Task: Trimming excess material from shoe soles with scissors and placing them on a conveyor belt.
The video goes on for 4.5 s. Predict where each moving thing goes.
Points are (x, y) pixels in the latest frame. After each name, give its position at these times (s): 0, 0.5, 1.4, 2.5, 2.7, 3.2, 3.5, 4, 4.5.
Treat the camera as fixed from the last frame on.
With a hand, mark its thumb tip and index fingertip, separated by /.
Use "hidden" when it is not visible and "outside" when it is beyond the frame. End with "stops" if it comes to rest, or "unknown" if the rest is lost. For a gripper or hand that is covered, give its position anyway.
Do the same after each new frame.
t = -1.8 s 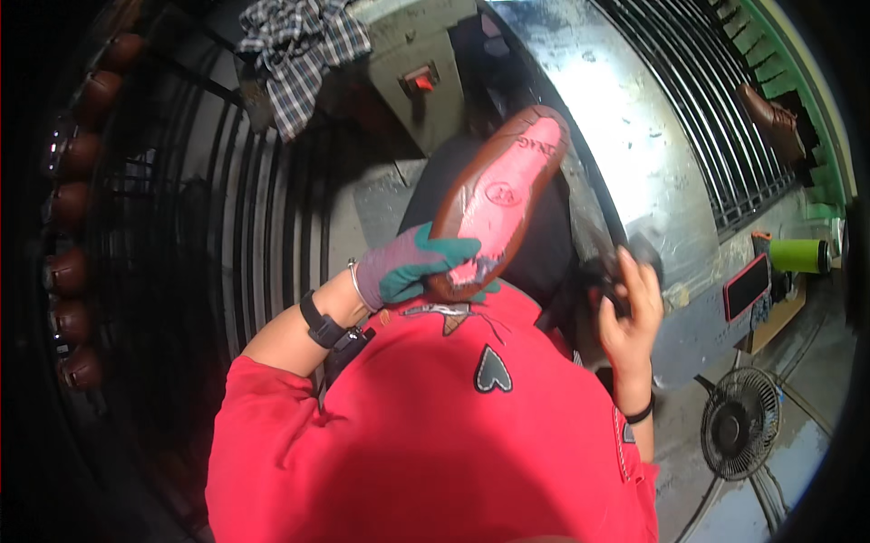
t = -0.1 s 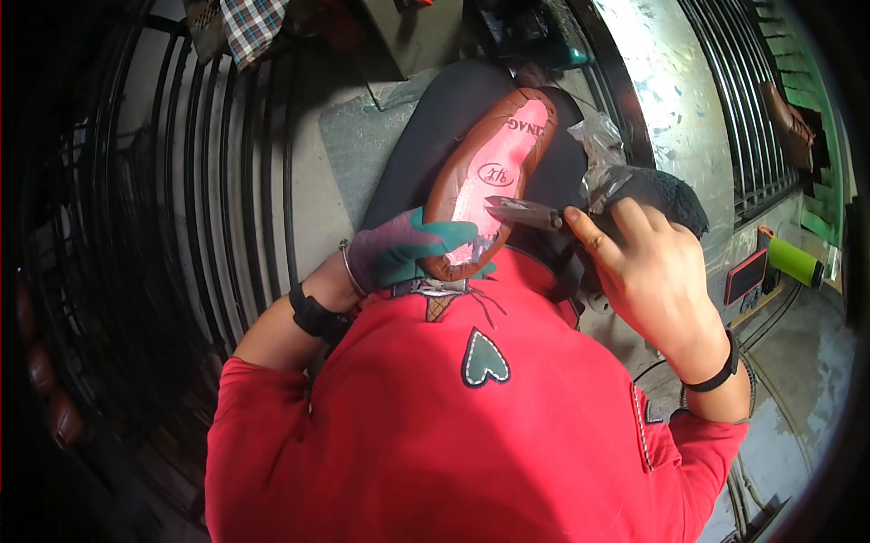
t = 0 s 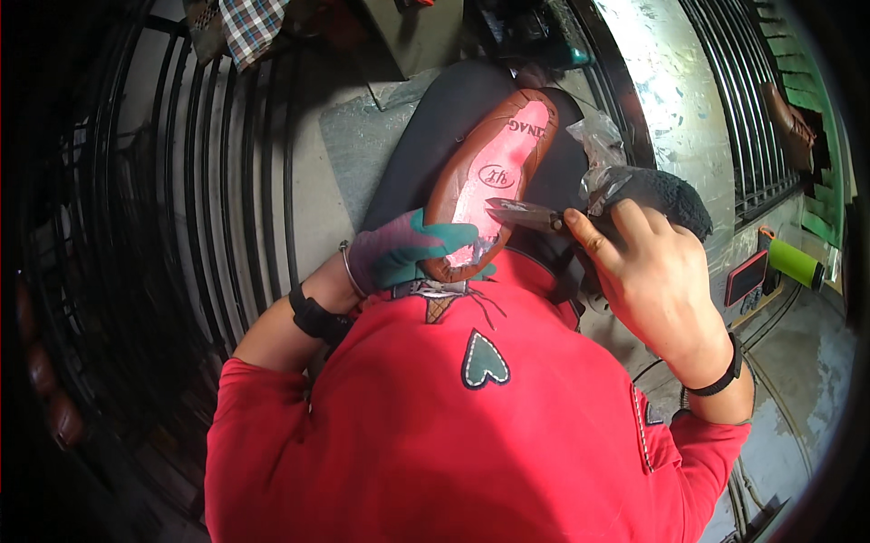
scissors with black padded handle: (560, 219) (561, 222) (548, 227) (530, 226) (561, 223) (628, 201) hidden hidden hidden
brown leather shoe with pink sole: (491, 185) (494, 187) (486, 179) (489, 182) (482, 177) (495, 166) (546, 171) (532, 185) (520, 124)
left hand: (451, 238)/(480, 227) (471, 244)/(493, 227) (454, 226)/(489, 222) (470, 225)/(498, 218) (443, 174)/(495, 189) (467, 239)/(482, 207) (392, 190)/(434, 135) (447, 175)/(499, 94) (456, 142)/(447, 83)
right hand: (609, 255)/(578, 214) (606, 260)/(576, 217) (562, 265)/(554, 216) (541, 254)/(527, 216) (572, 263)/(561, 216) (617, 218)/(621, 180) (612, 156)/(570, 152) (583, 164)/(521, 167) (571, 157)/(525, 118)

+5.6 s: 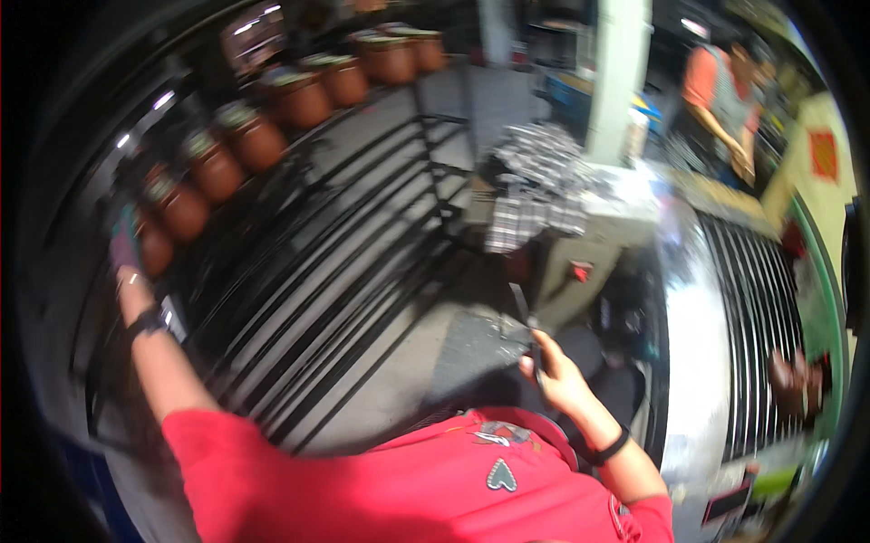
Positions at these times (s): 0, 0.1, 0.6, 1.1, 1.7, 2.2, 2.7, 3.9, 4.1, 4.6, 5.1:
scissors with black padded handle: (533, 337) (541, 342) (667, 431) (658, 505) (661, 522) (669, 510) (618, 431) (592, 428) (595, 424) (583, 431) (596, 426)
brown leather shoe with pink sole: (152, 247) (180, 219) hidden hidden hidden hidden hidden hidden hidden hidden hidden
brown leather shoe with pink YONG sole: (791, 387) (791, 387) (791, 387) (791, 387) (792, 396) (727, 367) (596, 377) (575, 384) stops
left hand: (148, 205)/(140, 190) (196, 242)/(177, 223) (479, 147)/(480, 115) (752, 391)/(776, 357) (761, 409)/(781, 375) (701, 340)/(698, 355) (578, 355)/(597, 388) (564, 381)/(582, 396) (566, 371)/(581, 404) (563, 377)/(583, 401) (571, 361)/(583, 393)
right hand: (520, 364)/(535, 333) (534, 362)/(553, 333) (650, 448)/(675, 431) (640, 516)/(666, 506) (635, 522)/(663, 512) (653, 519)/(683, 508) (612, 458)/(629, 427) (600, 456)/(601, 421) (610, 453)/(603, 416) (585, 459)/(592, 424) (592, 455)/(603, 422)

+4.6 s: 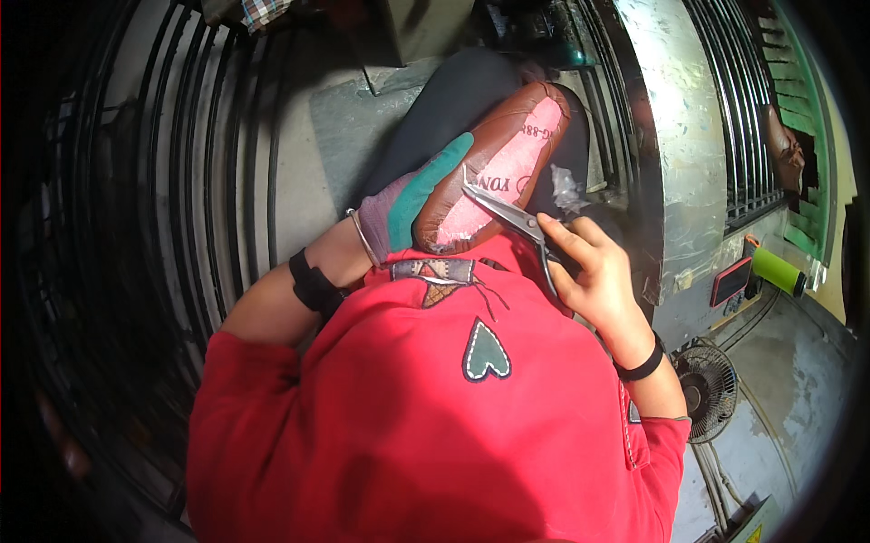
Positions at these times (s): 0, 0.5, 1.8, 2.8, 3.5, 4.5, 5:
scissors with black padded handle: (533, 227) (548, 208) (527, 223) (566, 194) (573, 186) (563, 145) (546, 95)
brown leather shoe with pink YONG sole: (492, 168) (494, 165) (491, 158) (506, 150) (516, 137) (522, 72) (536, 170)
left hand: (462, 162)/(510, 177) (462, 131)/(505, 164) (455, 141)/(504, 171) (469, 122)/(522, 150) (477, 107)/(536, 122) (486, 96)/(516, 88) (407, 134)/(476, 93)
right hand: (554, 266)/(544, 217) (560, 251)/(556, 201) (555, 259)/(540, 218) (562, 215)/(565, 178) (548, 217)/(568, 171) (530, 176)/(556, 131) (594, 137)/(526, 138)

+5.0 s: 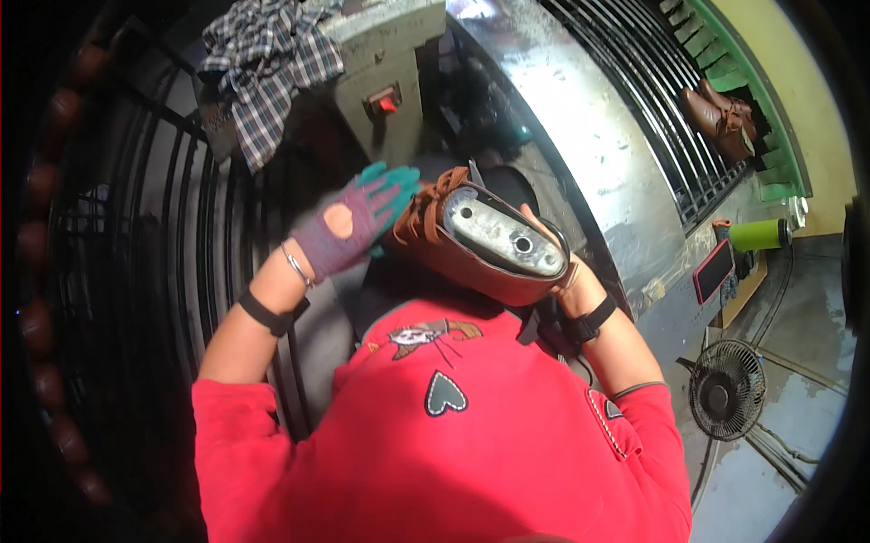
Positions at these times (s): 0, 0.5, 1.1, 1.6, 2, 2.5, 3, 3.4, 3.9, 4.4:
scissors with black padded handle: (478, 179) (475, 213) (432, 226) (512, 228) (630, 232) (641, 292) (638, 295) (613, 310) (572, 320) (590, 317)
brown leather shoe with pink YONG sole: (476, 242) (433, 243) (213, 256) (122, 230) (109, 232) stops
left hand: (379, 236)/(416, 195) (379, 227)/(416, 214) (196, 274)/(202, 253) (97, 209)/(107, 214) (130, 187)/(108, 201) (549, 43)/(540, 9) (566, 47)/(538, 21) (552, 53)/(525, 26) (612, 6)/outside (679, 132)/(693, 90)
right hand: (523, 200)/(474, 219) (484, 221)/(455, 233) (425, 247)/(419, 236) (502, 270)/(508, 236) (616, 263)/(640, 234) (628, 311)/(656, 289) (629, 309)/(652, 291) (603, 326)/(627, 307) (585, 332)/(587, 333) (585, 339)/(594, 328)

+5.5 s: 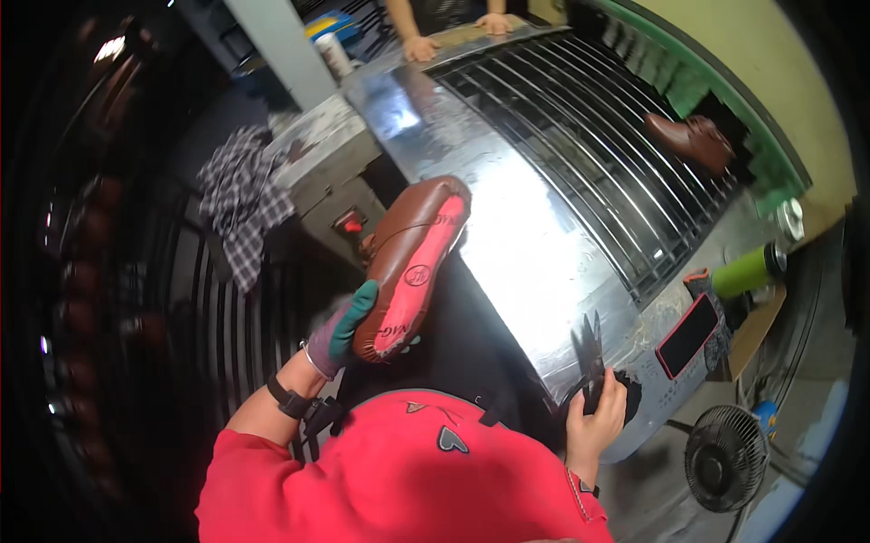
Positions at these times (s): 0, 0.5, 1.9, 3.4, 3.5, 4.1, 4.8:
scissors with black padded handle: (594, 372) (461, 371) (444, 373) (431, 373) (432, 375) (436, 380) (440, 375)
brown leather shoe with pink sole: (411, 267) (383, 346) (385, 352) (389, 351) stops
left hand: (368, 285)/(410, 290) (353, 332)/(401, 332) (358, 341)/(409, 348) (357, 339)/(404, 337) (358, 340)/(401, 334) (376, 347)/(413, 342) (361, 340)/(411, 343)
right hand: (581, 396)/(609, 368) (473, 405)/(460, 368) (457, 397)/(434, 366) (438, 400)/(422, 368) (444, 401)/(424, 369) (464, 392)/(422, 376) (445, 397)/(432, 368)

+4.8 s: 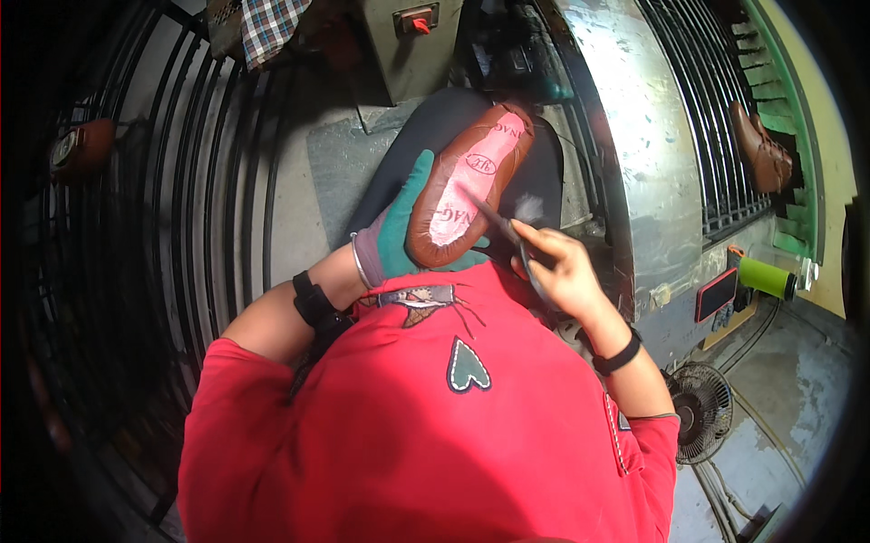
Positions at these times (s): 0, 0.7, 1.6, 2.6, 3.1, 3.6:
scissors with black padded handle: (511, 232) hidden (416, 160) (652, 171) (679, 205) (679, 205)
brown leather shoe with pink sole: (470, 186) (501, 209) (169, 209) (60, 200) (60, 200) hidden
left hand: (424, 156)/(486, 180) (397, 225)/(453, 133) (145, 237)/(145, 213) (69, 186)/(57, 188) unknown
right hand: (518, 262)/(511, 221) (566, 167)/(502, 170) (403, 212)/(400, 146) (652, 197)/(661, 171) (685, 162)/(701, 115) unknown

